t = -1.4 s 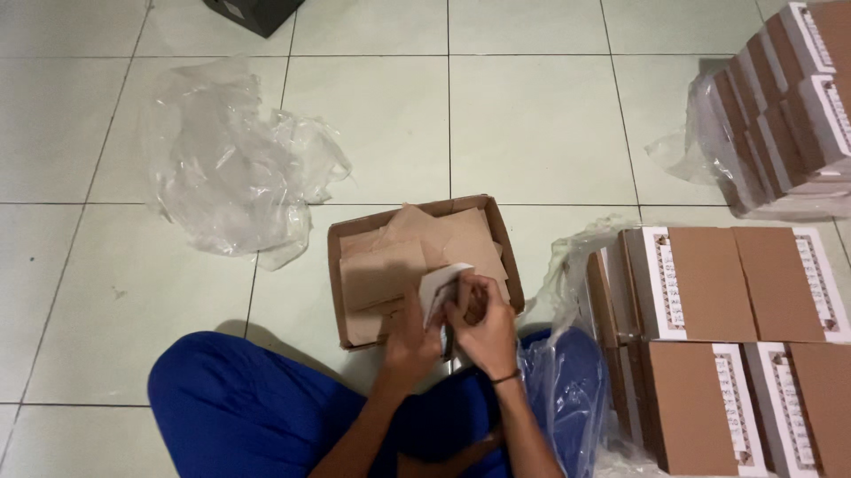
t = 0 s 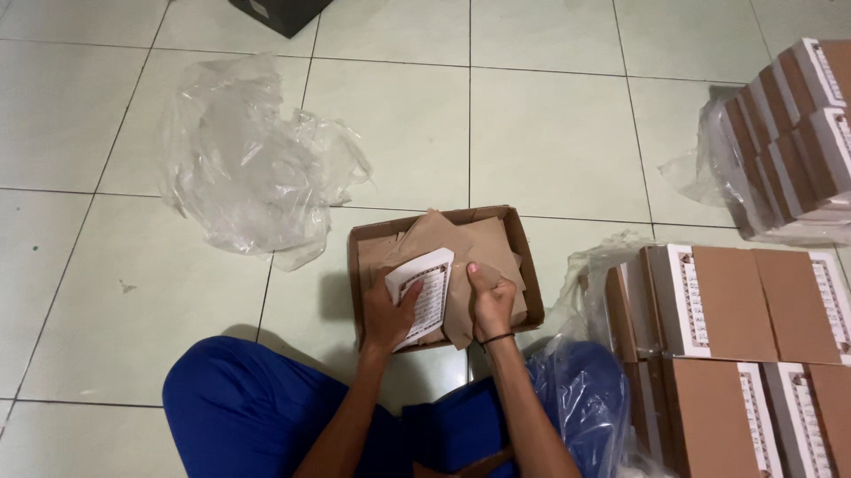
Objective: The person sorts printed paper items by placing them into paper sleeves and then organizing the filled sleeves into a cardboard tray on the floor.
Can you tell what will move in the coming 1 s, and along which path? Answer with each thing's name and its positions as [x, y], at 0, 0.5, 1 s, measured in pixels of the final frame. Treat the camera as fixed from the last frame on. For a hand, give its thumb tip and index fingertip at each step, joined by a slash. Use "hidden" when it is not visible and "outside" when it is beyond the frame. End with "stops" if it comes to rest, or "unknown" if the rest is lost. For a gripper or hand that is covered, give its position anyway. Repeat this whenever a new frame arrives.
right hand: [474, 272]/[471, 281] [448, 291]/[454, 296] [457, 299]/[465, 319]

